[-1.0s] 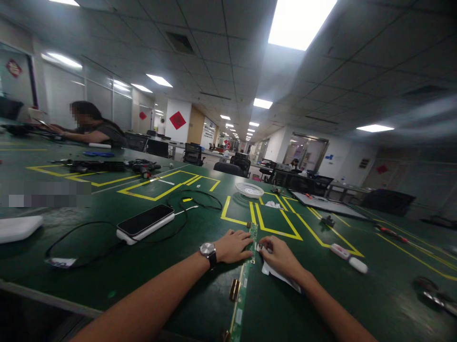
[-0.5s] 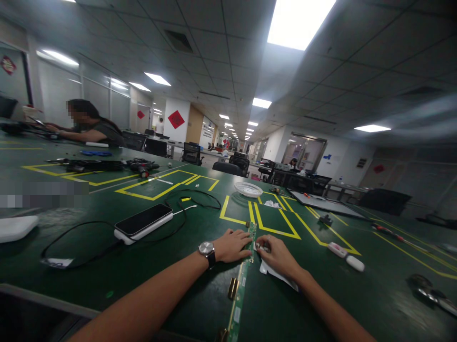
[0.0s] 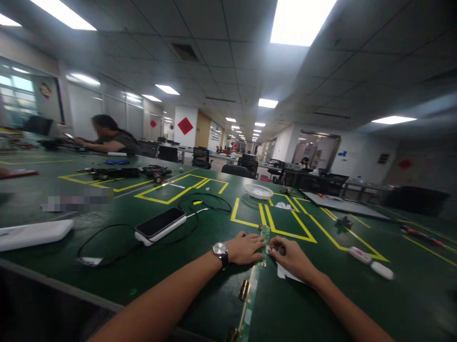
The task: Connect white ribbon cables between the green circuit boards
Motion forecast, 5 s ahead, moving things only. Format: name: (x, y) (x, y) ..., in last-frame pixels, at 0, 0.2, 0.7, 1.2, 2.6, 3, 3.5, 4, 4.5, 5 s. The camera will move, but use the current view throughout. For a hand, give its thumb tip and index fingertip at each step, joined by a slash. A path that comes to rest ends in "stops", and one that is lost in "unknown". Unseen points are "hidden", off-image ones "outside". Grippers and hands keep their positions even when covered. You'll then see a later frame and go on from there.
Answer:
long green circuit board: (254, 279) (256, 274) (258, 266) (286, 236) (285, 238) (258, 264) (265, 284) stops
short white ribbon cable: (268, 249) (268, 249) hidden hidden hidden (308, 250) (303, 245) (272, 251) stops
left hand: (265, 258)/(270, 247) (266, 257)/(269, 246) (257, 234)/(261, 229) (262, 240)/(263, 231) (264, 244)/(265, 236) (264, 244)/(265, 236) (267, 257)/(266, 241) (268, 261)/(264, 243) stops
right hand: (271, 252)/(270, 249) (271, 250)/(269, 249) (268, 247)/(260, 243) (298, 236)/(298, 240) (295, 240)/(292, 235) (271, 252)/(265, 240) (300, 243)/(302, 242) (273, 254)/(271, 251) (271, 255)/(269, 250) (271, 256)/(268, 252)

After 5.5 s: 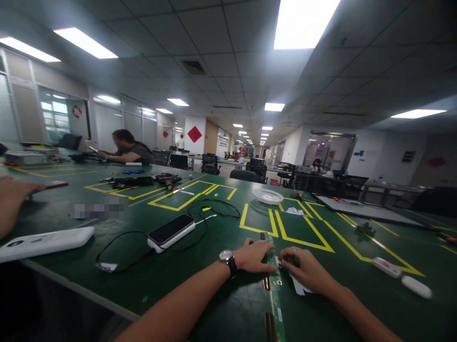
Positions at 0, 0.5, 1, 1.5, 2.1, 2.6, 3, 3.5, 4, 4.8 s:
long green circuit board: (274, 290) (274, 258) (296, 247) (294, 248) (278, 256) (280, 280) (284, 296) (284, 295) (281, 293) (276, 264)
short white ribbon cable: (279, 259) hidden hidden hidden hidden (321, 262) (312, 256) (285, 262) (282, 262) hidden
left hand: (279, 272)/(278, 248) (271, 244)/(271, 233) (274, 253)/(276, 241) (274, 258)/(276, 244) (272, 250)/(273, 240) (278, 267)/(280, 251) (280, 275)/(282, 255) (280, 274)/(281, 251) (280, 275)/(282, 249) (274, 248)/(274, 232)
right hand: (282, 262)/(279, 261) (293, 248)/(286, 248) (306, 251)/(304, 247) (307, 255)/(305, 247) (295, 252)/(289, 248) (285, 266)/(276, 259) (312, 258)/(311, 258) (290, 267)/(288, 266) (286, 266)/(285, 268) unknown

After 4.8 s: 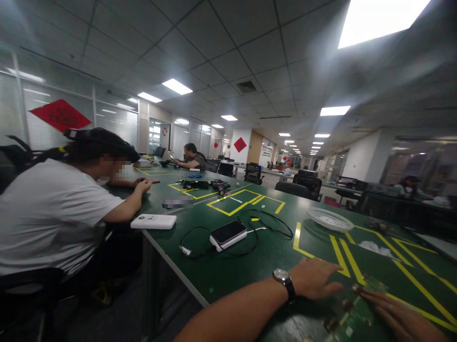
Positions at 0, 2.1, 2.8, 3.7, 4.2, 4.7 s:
long green circuit board: (353, 316) (353, 337) outside outside outside outside
short white ribbon cable: hidden hidden (382, 319) (363, 309) (361, 307) (366, 307)
left hand: (349, 292)/(346, 270) (357, 321)/(359, 296) (352, 320)/(361, 305) (355, 322)/(359, 309) (351, 319)/(364, 311) (352, 312)/(361, 306)

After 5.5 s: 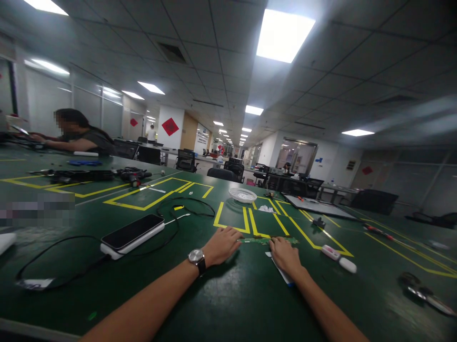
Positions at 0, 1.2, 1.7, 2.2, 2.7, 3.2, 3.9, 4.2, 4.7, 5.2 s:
long green circuit board: (257, 241) (244, 250) (252, 279) (253, 283) (253, 284) (253, 281) (250, 284) (250, 284) (242, 271) (265, 241)
short white ribbon cable: hidden hidden (287, 254) (267, 251) (258, 253) (256, 254) (255, 252) (256, 253) hidden hidden
left hand: (242, 242)/(244, 240) (241, 244)/(244, 238) (244, 256)/(248, 247) (246, 258)/(251, 253) (246, 259)/(251, 256) (247, 258)/(251, 255) (246, 264)/(251, 256) (246, 264)/(252, 256) (241, 241)/(243, 237) (242, 245)/(240, 242)
right hand: (271, 241)/(270, 241) (259, 245)/(256, 242) (256, 254)/(251, 248) (269, 252)/(267, 249) (263, 255)/(260, 253) (261, 256)/(258, 257) (259, 256)/(259, 257) (259, 255)/(259, 257) (258, 245)/(251, 243) (273, 241)/(275, 243)

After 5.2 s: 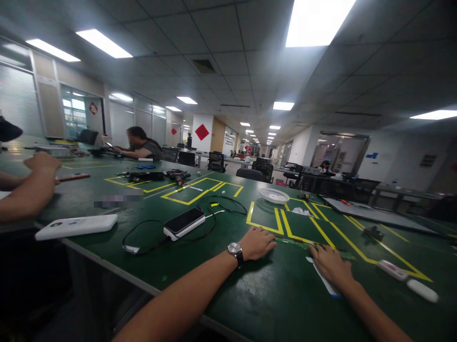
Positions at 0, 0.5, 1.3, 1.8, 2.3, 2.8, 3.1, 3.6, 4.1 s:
long green circuit board: (301, 244) (298, 243) (287, 280) (293, 290) (293, 289) (294, 290) (290, 287) (284, 285) (285, 283)
short white ribbon cable: hidden hidden (327, 262) (313, 256) (306, 257) (292, 256) stops
left hand: (277, 245)/(274, 242) (277, 248)/(274, 243) (279, 252)/(280, 243) (285, 262)/(287, 254) (284, 263)/(286, 257) (284, 263)/(286, 256) (284, 262)/(286, 257) (282, 261)/(290, 256) (283, 258)/(289, 256)

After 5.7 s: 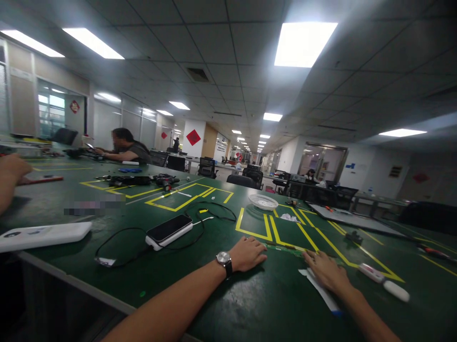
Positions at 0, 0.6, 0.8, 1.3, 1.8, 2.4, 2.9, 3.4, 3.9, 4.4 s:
long green circuit board: (289, 250) (265, 269) (278, 290) (284, 301) (282, 299) (278, 299) (278, 297) (276, 291) (284, 248) (284, 249)
short white ribbon cable: hidden hidden (316, 268) (304, 261) (280, 265) (278, 265) (278, 264) hidden hidden hidden
left hand: (267, 258)/(266, 253) (268, 254)/(269, 250) (269, 261)/(272, 253) (273, 273)/(273, 260) (272, 273)/(272, 263) (271, 272)/(274, 265) (272, 272)/(275, 265) (268, 254)/(267, 248) (268, 255)/(267, 250) (266, 261)/(264, 255)

